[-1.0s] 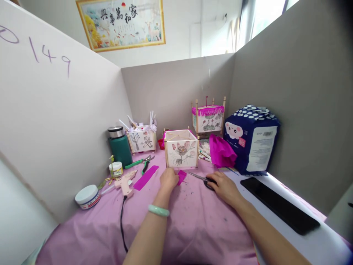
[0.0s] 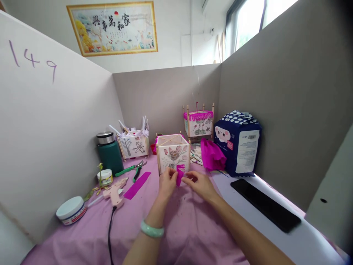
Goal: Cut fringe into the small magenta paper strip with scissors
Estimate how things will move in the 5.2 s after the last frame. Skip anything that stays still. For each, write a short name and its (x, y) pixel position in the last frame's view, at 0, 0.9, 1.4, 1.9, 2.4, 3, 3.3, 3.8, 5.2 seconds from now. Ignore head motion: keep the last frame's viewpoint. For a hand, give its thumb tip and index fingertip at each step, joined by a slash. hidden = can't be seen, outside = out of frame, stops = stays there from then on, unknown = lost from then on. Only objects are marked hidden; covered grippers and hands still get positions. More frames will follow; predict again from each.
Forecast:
black-handled scissors: (199, 185) (206, 186) stops
left hand: (176, 173)/(176, 175) (183, 174)/(181, 176) (183, 173)/(181, 176) (183, 174)/(181, 177) (179, 171)/(177, 174) (182, 173)/(181, 175) stops
right hand: (183, 179)/(185, 177) (185, 177)/(184, 182) (182, 181)/(186, 186) (184, 180)/(186, 185) (185, 179)/(183, 181) (185, 176)/(185, 179) (185, 177)/(184, 178) (189, 173)/(189, 174) (184, 177)/(185, 179)

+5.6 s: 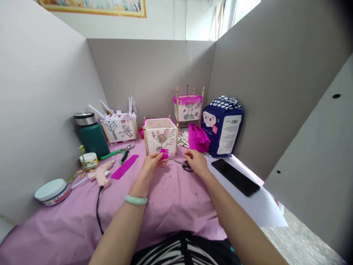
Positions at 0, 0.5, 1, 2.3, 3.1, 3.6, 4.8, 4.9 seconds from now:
right hand: (184, 157)/(184, 158) (184, 161)/(185, 158) (180, 165)/(178, 156) (179, 172)/(175, 162) stops

